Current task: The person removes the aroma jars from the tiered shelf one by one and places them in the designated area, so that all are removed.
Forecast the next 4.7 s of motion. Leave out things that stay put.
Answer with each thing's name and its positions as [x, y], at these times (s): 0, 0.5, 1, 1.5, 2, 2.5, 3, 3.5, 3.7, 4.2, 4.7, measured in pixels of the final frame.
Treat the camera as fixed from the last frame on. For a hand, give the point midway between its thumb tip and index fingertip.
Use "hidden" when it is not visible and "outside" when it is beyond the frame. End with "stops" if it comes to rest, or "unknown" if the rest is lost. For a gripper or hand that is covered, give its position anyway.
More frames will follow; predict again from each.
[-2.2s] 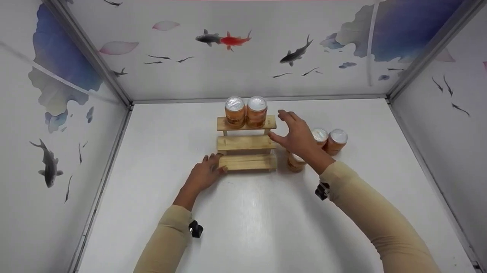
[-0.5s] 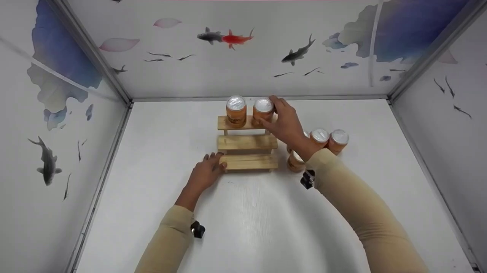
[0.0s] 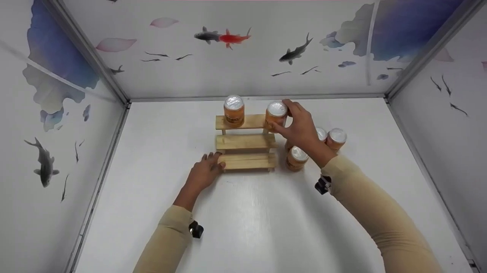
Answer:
orange jar with silver lid: [275, 115] [292, 121] [307, 129] [318, 135] [323, 138] [324, 142] [322, 149] [320, 154] stops
right hand: [279, 114] [295, 120] [311, 128] [322, 134] [327, 138] [327, 141] [325, 148] [322, 151] stops

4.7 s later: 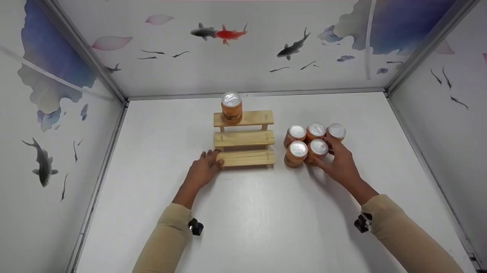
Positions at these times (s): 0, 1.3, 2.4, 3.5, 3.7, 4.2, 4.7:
orange jar with silver lid: [231, 107] [231, 107] [231, 107] [233, 106] [235, 105] [242, 105] [248, 106]
right hand: [320, 148] [279, 122] [244, 108] [235, 104] [237, 104] [243, 104] [251, 106]

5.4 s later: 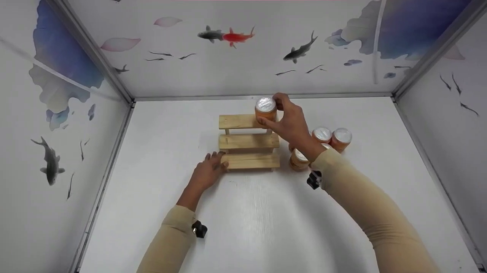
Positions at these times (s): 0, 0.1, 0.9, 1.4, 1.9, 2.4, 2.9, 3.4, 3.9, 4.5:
orange jar with silver lid: [266, 111] [267, 111] [286, 115] [298, 119] [307, 122] [316, 126] [328, 129] [338, 135] [346, 139] [351, 144]
right hand: [268, 111] [270, 111] [289, 115] [300, 116] [310, 120] [320, 125] [331, 127] [344, 134] [351, 138] [355, 141]

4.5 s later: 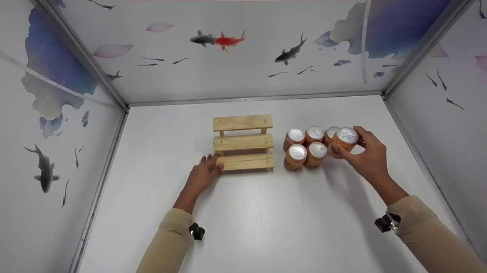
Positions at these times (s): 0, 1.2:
orange jar with silver lid: [343, 142] [337, 153]
right hand: [347, 139] [337, 151]

